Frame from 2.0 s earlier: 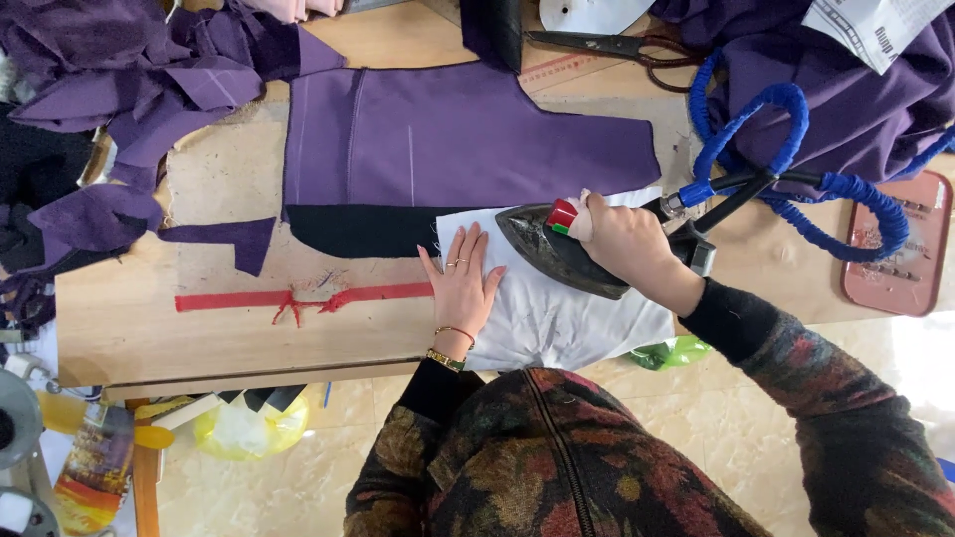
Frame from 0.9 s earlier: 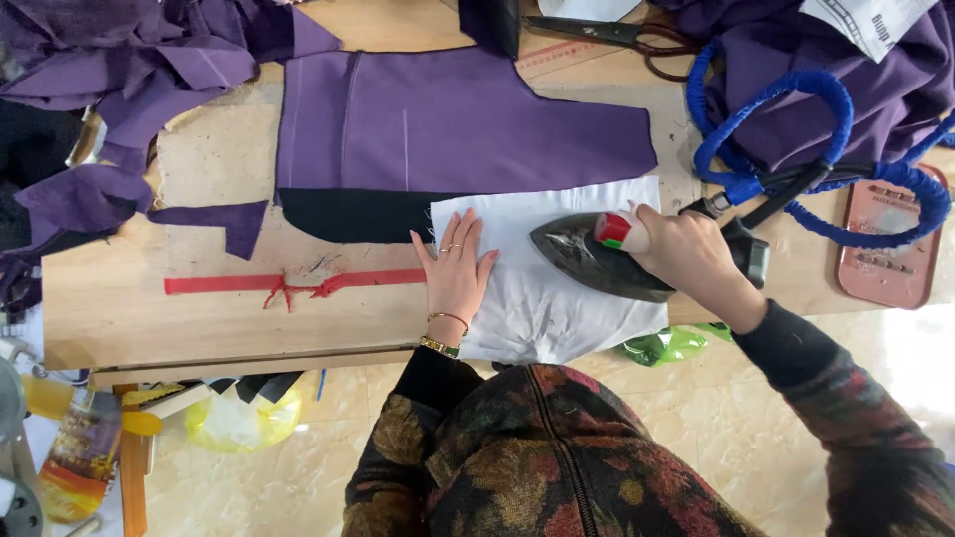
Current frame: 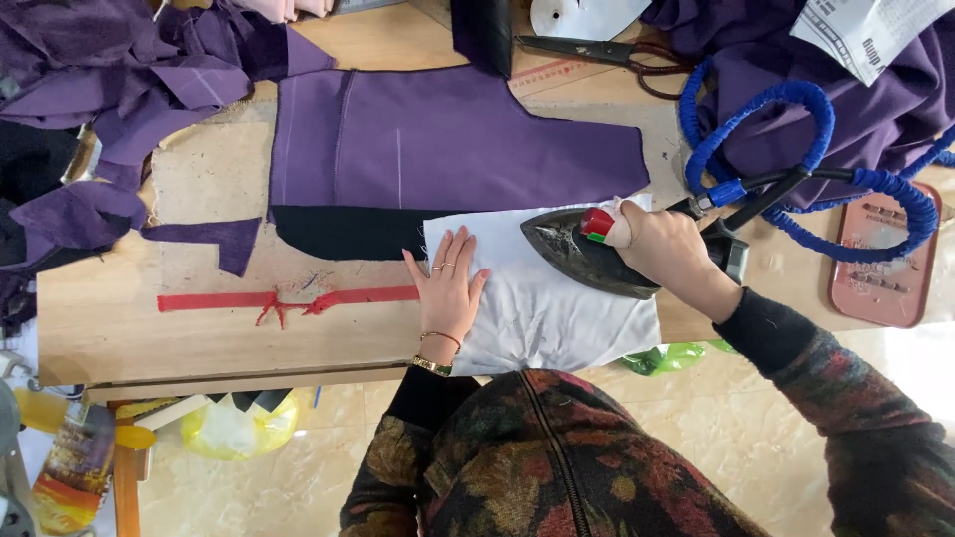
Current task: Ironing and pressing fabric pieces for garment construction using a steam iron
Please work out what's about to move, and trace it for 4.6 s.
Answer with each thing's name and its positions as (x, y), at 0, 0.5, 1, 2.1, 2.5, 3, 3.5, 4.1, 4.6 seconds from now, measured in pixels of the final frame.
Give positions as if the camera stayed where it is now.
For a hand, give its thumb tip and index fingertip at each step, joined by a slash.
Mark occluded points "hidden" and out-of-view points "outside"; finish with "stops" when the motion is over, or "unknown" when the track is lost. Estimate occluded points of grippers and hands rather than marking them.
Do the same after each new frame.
steam iron with blue hose: (604, 251) (616, 250) (602, 274) (500, 271) (498, 269) (497, 266) (497, 269) (534, 266) (512, 255)
left hand: (489, 268)/(474, 239) (491, 268)/(474, 240) (456, 282)/(436, 248) (398, 268)/(371, 233) (412, 269)/(397, 233) (410, 251)/(426, 227) (410, 247)/(425, 226) (430, 253)/(425, 224) (430, 254)/(421, 220)
right hand: (618, 234)/(628, 221) (628, 232)/(643, 207) (603, 251)/(629, 224) (485, 281)/(518, 261) (495, 259)/(523, 263) (498, 258)/(521, 266) (496, 259)/(518, 264) (521, 262)/(551, 252) (501, 246)/(531, 242)

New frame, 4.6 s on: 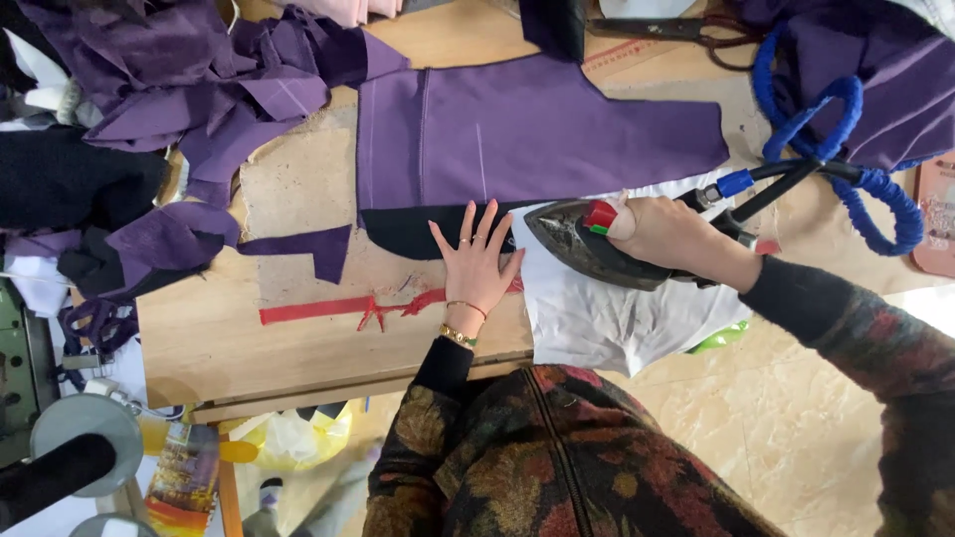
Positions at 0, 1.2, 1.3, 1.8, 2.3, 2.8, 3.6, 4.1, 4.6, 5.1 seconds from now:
steam iron with blue hose: (609, 242) (608, 240) (607, 241) (610, 239) (646, 243) (644, 253) (651, 251) (665, 257) (729, 304) (737, 300)
left hand: (522, 247)/(511, 215) (523, 247)/(511, 214) (522, 247)/(511, 214) (522, 247)/(511, 216) (523, 247)/(512, 217) (522, 247)/(513, 215) (522, 247)/(513, 216) (524, 246)/(513, 215) (524, 223)/(513, 227) (541, 231)/(532, 228)
right hand: (601, 233)/(625, 227) (596, 227)/(620, 223) (595, 226)/(621, 222) (596, 235)/(620, 222) (632, 240)/(661, 226) (654, 251)/(668, 254) (667, 256)/(671, 260) (691, 265)/(692, 264) (753, 324)/(768, 315) (756, 306)/(778, 309)

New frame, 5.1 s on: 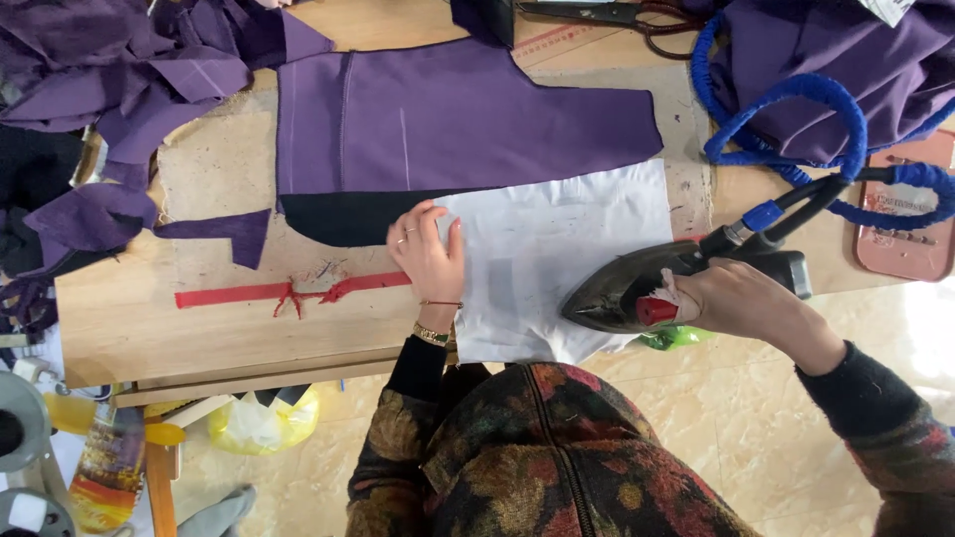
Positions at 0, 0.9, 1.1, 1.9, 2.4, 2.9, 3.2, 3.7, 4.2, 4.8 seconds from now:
steam iron with blue hose: (657, 294) (655, 286) (672, 282) (675, 291) (671, 290) (668, 291) (670, 298) (694, 303) (678, 316) (558, 296)
white pressing cloth: (558, 263) (558, 263) (558, 263) (558, 263) (558, 263) (554, 266) (566, 269) (618, 277) (640, 272) (465, 275)
left hand: (453, 219)/(444, 215) (502, 226)/(495, 214) (561, 249)/(562, 238) (622, 266)/(619, 269) (544, 277)/(535, 280) (446, 214)/(426, 211) (488, 233)/(480, 234) (648, 334)/(660, 331) (620, 304)/(615, 317) (338, 193)/(333, 200)
right hand: (674, 301)/(695, 304) (674, 299)/(675, 301) (671, 304)/(663, 291) (709, 297)/(698, 306) (708, 295)/(696, 303) (706, 295)/(682, 294) (706, 300)/(692, 302) (720, 325)/(716, 325) (714, 329)/(694, 329) (566, 327)/(570, 280)

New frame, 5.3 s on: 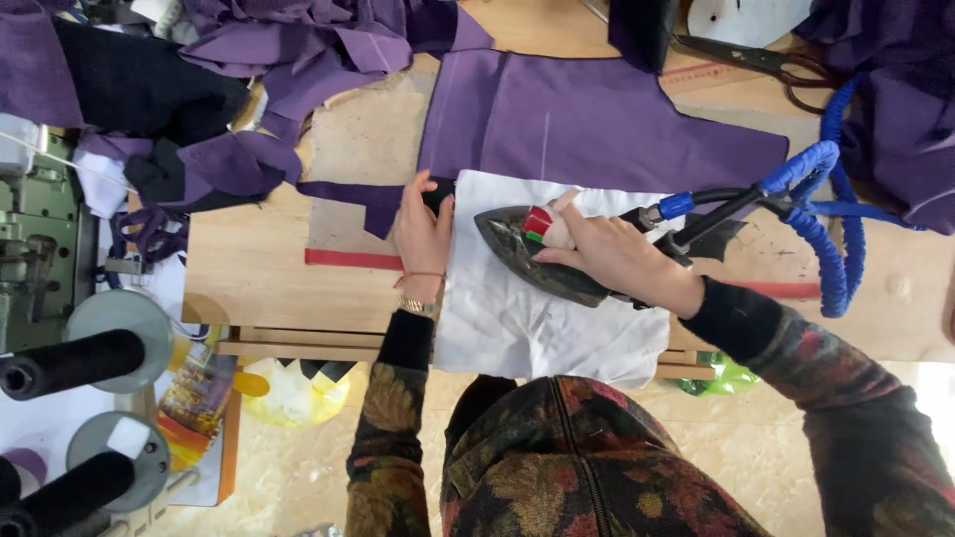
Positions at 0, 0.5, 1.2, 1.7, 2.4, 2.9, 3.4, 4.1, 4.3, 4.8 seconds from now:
steam iron with blue hose: (558, 252) (543, 247) (546, 250) (550, 253) (550, 254) (552, 258) (546, 255) (537, 253) (538, 251) (551, 251)
left hand: (448, 201)/(424, 173) (446, 231)/(441, 228) (459, 225)/(447, 203) (453, 224)/(443, 206) (451, 257)/(440, 246) (460, 281)/(449, 260) (439, 363)/(411, 296) (394, 326)/(386, 290) (438, 325)/(439, 290) (447, 250)/(459, 233)
right hand: (533, 261)/(565, 229) (516, 256)/(561, 227) (521, 252)/(539, 206) (542, 257)/(559, 219) (547, 245)/(562, 215) (544, 241)/(565, 219) (540, 246)/(563, 218) (534, 250)/(562, 223) (535, 249)/(561, 221) (553, 242)/(566, 226)

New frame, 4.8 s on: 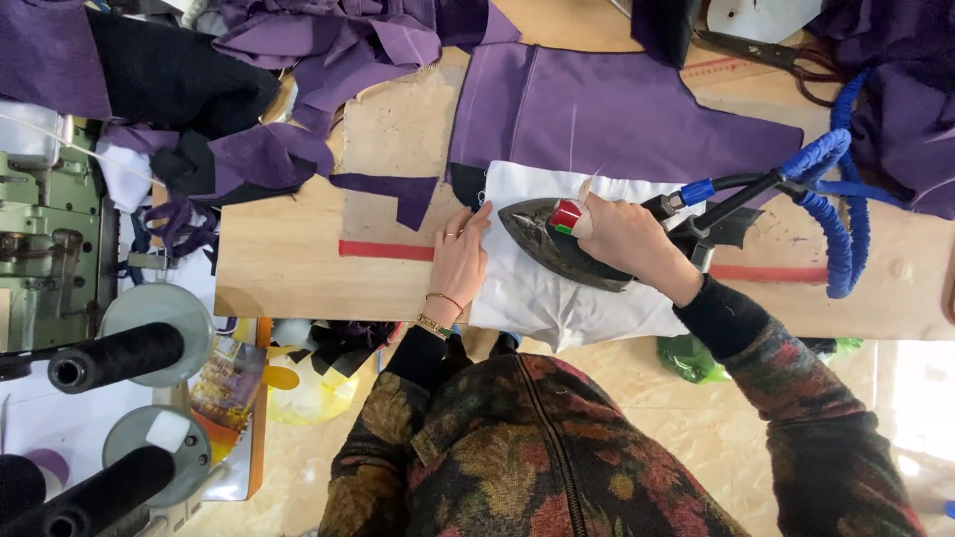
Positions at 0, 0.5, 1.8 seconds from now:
right hand: (581, 235)/(594, 219) (587, 247)/(598, 232) (594, 201)/(610, 208)

